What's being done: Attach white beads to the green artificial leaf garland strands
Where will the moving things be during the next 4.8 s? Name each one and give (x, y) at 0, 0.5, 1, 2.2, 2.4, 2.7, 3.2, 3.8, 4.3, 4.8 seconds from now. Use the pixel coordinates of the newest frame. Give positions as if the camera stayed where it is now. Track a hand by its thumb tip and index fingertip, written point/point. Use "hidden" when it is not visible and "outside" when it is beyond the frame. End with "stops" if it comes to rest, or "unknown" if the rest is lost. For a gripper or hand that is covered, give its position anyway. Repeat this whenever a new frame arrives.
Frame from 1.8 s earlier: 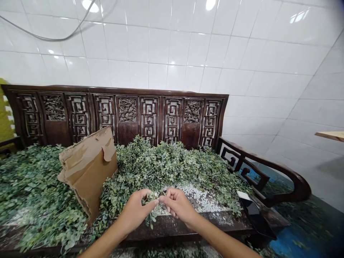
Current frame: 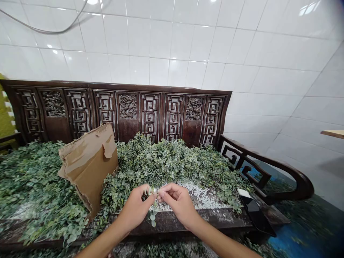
green artificial leaf sprig: (152, 204) (153, 205) (146, 196) (147, 189) (148, 191) (149, 193) (148, 194) (148, 197) (149, 192) (148, 196)
left hand: (157, 192)/(150, 201) (159, 192)/(151, 201) (152, 180)/(148, 187) (158, 189)/(157, 191) (159, 192)/(158, 196) (160, 192)/(158, 199) (158, 193)/(156, 201) (157, 195)/(155, 202) (159, 194)/(157, 202) (156, 196)/(153, 204)

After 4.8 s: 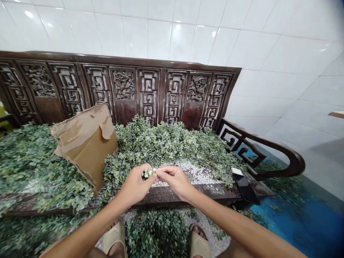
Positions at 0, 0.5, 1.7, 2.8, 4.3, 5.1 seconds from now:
green artificial leaf sprig: (148, 173) (149, 176) (166, 213) hidden hidden hidden
small pile of green leaf sprigs: (157, 234) (157, 234) (157, 234) (154, 234) (155, 244) (150, 250)
left hand: (156, 173)/(152, 180) (157, 177)/(156, 181) (146, 189)/(145, 190) (144, 190)/(141, 192) (146, 195)/(144, 194) (145, 197)/(143, 194)
right hand: (157, 173)/(155, 172) (159, 176)/(158, 177) (175, 208)/(169, 209) (177, 220)/(169, 212) (166, 248)/(161, 225) (171, 225)/(170, 229)

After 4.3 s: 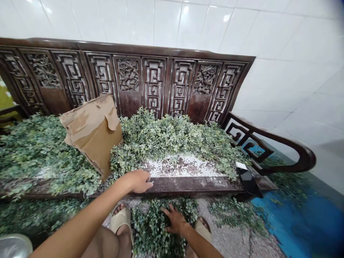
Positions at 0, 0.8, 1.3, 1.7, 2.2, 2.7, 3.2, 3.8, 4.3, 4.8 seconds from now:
small pile of green leaf sprigs: (160, 228) (159, 233) (159, 232) (159, 231) (158, 231) (158, 230) (167, 204) stops
left hand: (152, 184)/(149, 183) (151, 186)/(148, 183) (151, 186)/(148, 185) (151, 187)/(148, 185) (150, 187)/(148, 185) (151, 187)/(149, 186) (142, 177)/(140, 176) (133, 159)/(131, 156) (153, 162)/(160, 156) (157, 156)/(156, 152)
right hand: (169, 232)/(164, 212) (175, 212)/(173, 216) (157, 243)/(156, 222) unknown

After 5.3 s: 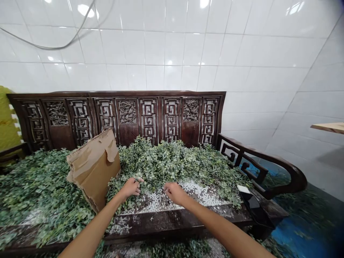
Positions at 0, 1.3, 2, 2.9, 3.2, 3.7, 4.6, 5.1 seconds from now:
green artificial leaf sprig: (139, 185) (152, 189) (151, 186) (149, 197) stops
left hand: (143, 181)/(144, 181) (158, 182)/(158, 186) (157, 178)/(157, 182) (158, 180)/(158, 185) (158, 182)/(157, 186) (158, 181)/(157, 185) (157, 182)/(154, 187) (156, 182)/(154, 188)
right hand: (167, 192)/(163, 189) (156, 183)/(157, 186) (162, 177)/(162, 178) (160, 180)/(158, 180) (159, 180)/(157, 181) (159, 179)/(157, 180) (160, 182)/(156, 183) (159, 182)/(155, 183)

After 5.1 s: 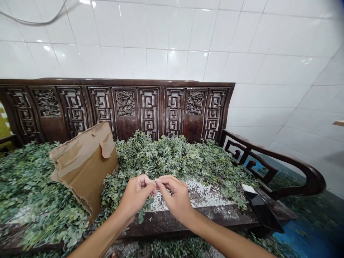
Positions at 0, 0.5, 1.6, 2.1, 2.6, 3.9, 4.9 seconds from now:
green artificial leaf sprig: (146, 201) (146, 201) (149, 200) (147, 205) (147, 208) (149, 194) (152, 203)
left hand: (157, 184)/(154, 190) (155, 184)/(154, 191) (158, 187)/(155, 194) (160, 189)/(157, 194) (160, 190)/(157, 194) (159, 186)/(157, 194) (155, 204)/(155, 194)
right hand: (159, 183)/(155, 184) (159, 184)/(154, 185) (158, 187)/(155, 187) (158, 185)/(158, 189) (157, 187)/(159, 191) (158, 188)/(161, 187) (172, 206)/(170, 205)

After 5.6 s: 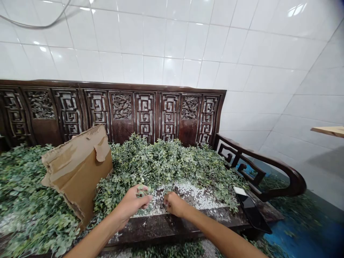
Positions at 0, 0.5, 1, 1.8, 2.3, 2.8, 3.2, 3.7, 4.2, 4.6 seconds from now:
left hand: (155, 196)/(149, 190) (155, 190)/(149, 197) (151, 187)/(149, 190) (154, 185)/(152, 186) (154, 189)/(152, 194) (154, 184)/(153, 191) stops
right hand: (171, 209)/(165, 207) (168, 212)/(164, 209) (161, 198)/(159, 201) (155, 186)/(154, 184) (154, 186)/(153, 184) (154, 187)/(151, 186) (154, 187)/(152, 187) (154, 186)/(153, 188) stops

